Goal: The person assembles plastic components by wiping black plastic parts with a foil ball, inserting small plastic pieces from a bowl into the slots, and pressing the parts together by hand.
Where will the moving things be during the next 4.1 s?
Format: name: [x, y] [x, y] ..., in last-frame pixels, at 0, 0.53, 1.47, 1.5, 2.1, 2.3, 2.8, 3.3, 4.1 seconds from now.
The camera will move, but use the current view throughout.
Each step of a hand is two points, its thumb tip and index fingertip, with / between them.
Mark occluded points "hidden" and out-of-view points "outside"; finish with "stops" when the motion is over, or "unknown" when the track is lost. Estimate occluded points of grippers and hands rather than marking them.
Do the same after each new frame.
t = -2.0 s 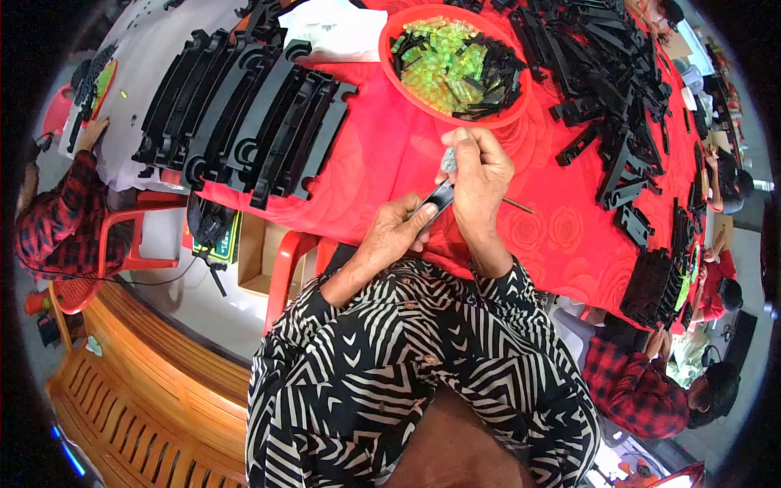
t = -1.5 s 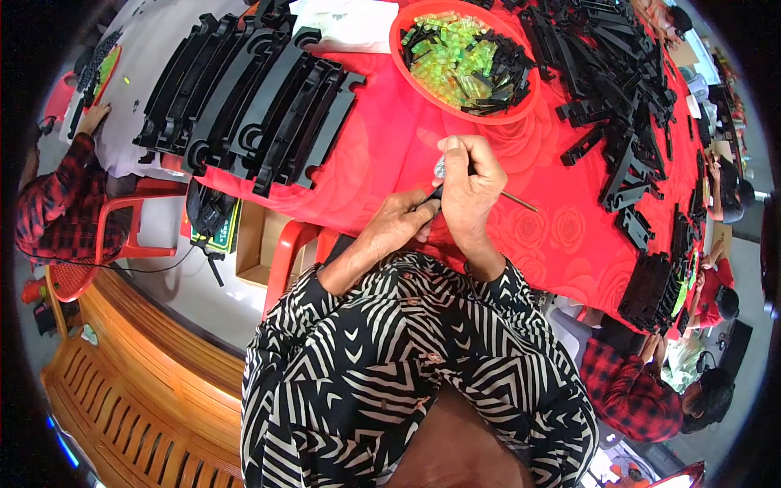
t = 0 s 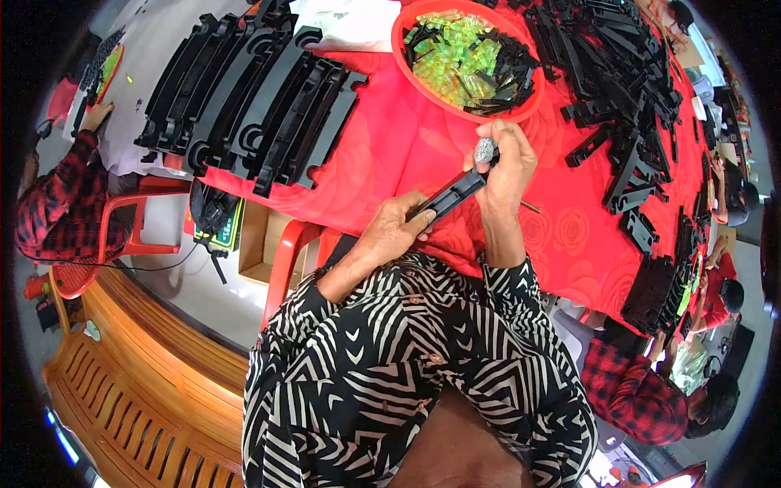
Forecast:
long black plastic part: [449, 198] [451, 201] [447, 203] [447, 202] [442, 197] [440, 196] [440, 196] [434, 196] [430, 208]
silver foil ball tool: [484, 151] [490, 154] [480, 159] [480, 159] [471, 151] [463, 154] [459, 157] [465, 173] [444, 188]
left hand: [433, 213]/[431, 218] [429, 223]/[429, 220] [430, 217]/[431, 211] [430, 216]/[431, 211] [428, 209]/[419, 215] [431, 207]/[428, 215] [432, 206]/[433, 209] [420, 220]/[424, 209] [417, 239]/[426, 206]
right hand: [501, 124]/[486, 131] [509, 128]/[491, 132] [498, 130]/[481, 139] [497, 130]/[480, 139] [487, 125]/[474, 132] [478, 128]/[465, 135] [472, 129]/[457, 138] [482, 182]/[477, 156] [462, 198]/[444, 170]

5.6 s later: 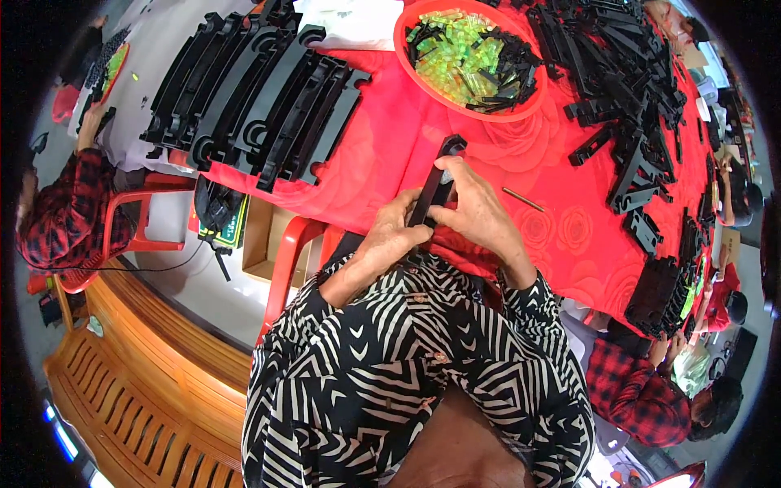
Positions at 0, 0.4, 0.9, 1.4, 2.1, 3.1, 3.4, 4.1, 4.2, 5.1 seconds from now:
long black plastic part: [430, 195] [431, 201] [431, 192] [431, 214] [419, 206] [427, 210] [428, 212] [427, 211] [426, 208] [404, 175]
left hand: [427, 232]/[429, 195] [418, 230]/[430, 193] [412, 224]/[434, 185] [416, 231]/[442, 198] [409, 216]/[418, 204] [421, 216]/[427, 208] [417, 218]/[425, 207] [415, 209]/[417, 194] [412, 207]/[413, 191] [412, 185]/[417, 179]
right hand: [436, 206]/[444, 164] [448, 199]/[449, 170] [463, 187]/[460, 148] [452, 210]/[458, 193] [438, 207]/[458, 188] [432, 219]/[455, 206] [431, 222]/[450, 206] [438, 214]/[446, 210] [441, 212]/[448, 210] [428, 182]/[439, 180]

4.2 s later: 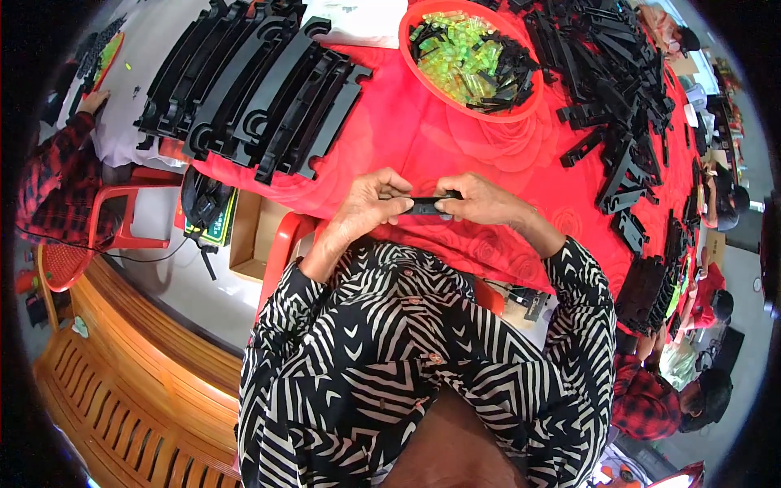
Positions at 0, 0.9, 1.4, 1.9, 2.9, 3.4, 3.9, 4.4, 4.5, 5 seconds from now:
long black plastic part: [422, 205] [402, 171] [404, 169] [394, 161] [379, 183] [426, 162] [417, 173] [398, 193] [396, 197] [393, 230]
silver foil ball tool: hidden hidden hidden hidden hidden [409, 162] [470, 160] [520, 161] [509, 161] [438, 167]
thin brass rod: [518, 199] [518, 199] [518, 199] [518, 199] [518, 199] [518, 199] [505, 192] [519, 187] [512, 182] [409, 206]
left hand: [409, 204]/[409, 188] [411, 181]/[416, 176] [412, 181]/[413, 174] [399, 170]/[391, 149] [378, 140]/[384, 142] [421, 197]/[416, 182] [399, 200]/[399, 211] [384, 221]/[384, 236] [381, 224]/[381, 239] [383, 237]/[368, 246]
right hand: [438, 209]/[444, 208] [426, 179]/[436, 178] [422, 180]/[432, 179] [409, 175]/[413, 170] [387, 185]/[381, 193] [444, 152]/[426, 152] [509, 198]/[516, 186] [528, 172]/[527, 158] [525, 158]/[518, 144] [447, 152]/[436, 142]

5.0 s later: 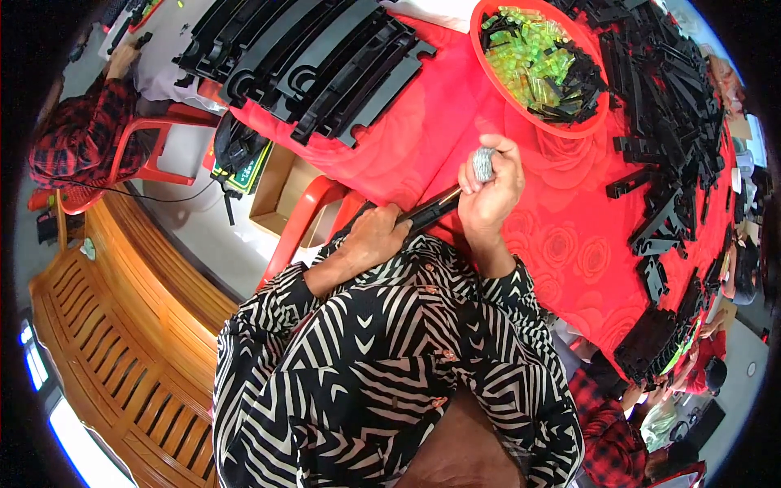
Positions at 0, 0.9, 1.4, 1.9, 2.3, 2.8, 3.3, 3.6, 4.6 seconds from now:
silver foil ball tool: [484, 165] [480, 176] [473, 180] [476, 179] [477, 181] [479, 179] [479, 179] [469, 173] [546, 174]
thin brass rod: [447, 199] [444, 200] [442, 202] [447, 200] [445, 202] [446, 200] [447, 200] [441, 200] [546, 203]
left hand: [411, 222]/[394, 226] [420, 211]/[400, 241] [421, 212]/[399, 240] [420, 209]/[401, 239] [422, 211]/[402, 241] [423, 211]/[403, 238] [426, 213]/[401, 236] [422, 212]/[399, 234] [417, 231]/[392, 207]
right hand: [497, 152]/[489, 139] [494, 160]/[487, 153] [490, 166]/[482, 158] [493, 164]/[486, 156] [493, 166]/[486, 159] [495, 163]/[488, 158] [493, 165]/[486, 159] [484, 162]/[477, 156] [541, 175]/[555, 167]

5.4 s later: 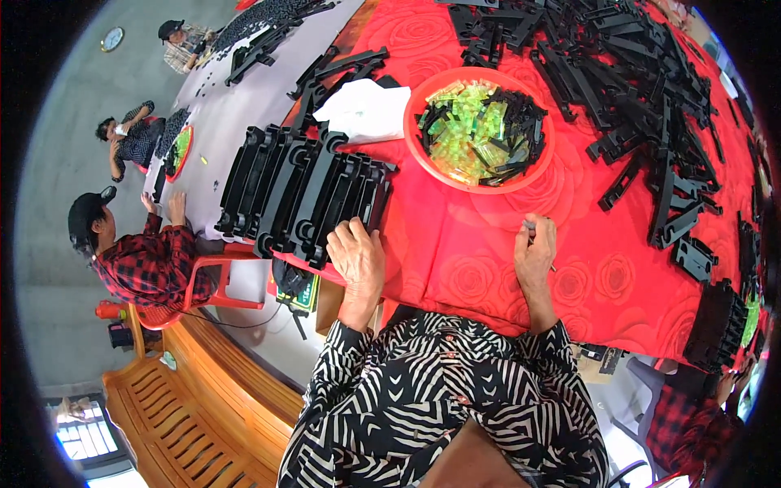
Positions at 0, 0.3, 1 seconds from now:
silver foil ball tool: [528, 226] [532, 227] [617, 213]
thin brass rod: [552, 267] [555, 269] [535, 248]
left hand: [375, 234]/[358, 220] [381, 239]/[370, 223] [441, 266]/[436, 264]
right hand: [526, 230]/[531, 217] [531, 230]/[535, 219] [594, 214]/[608, 202]

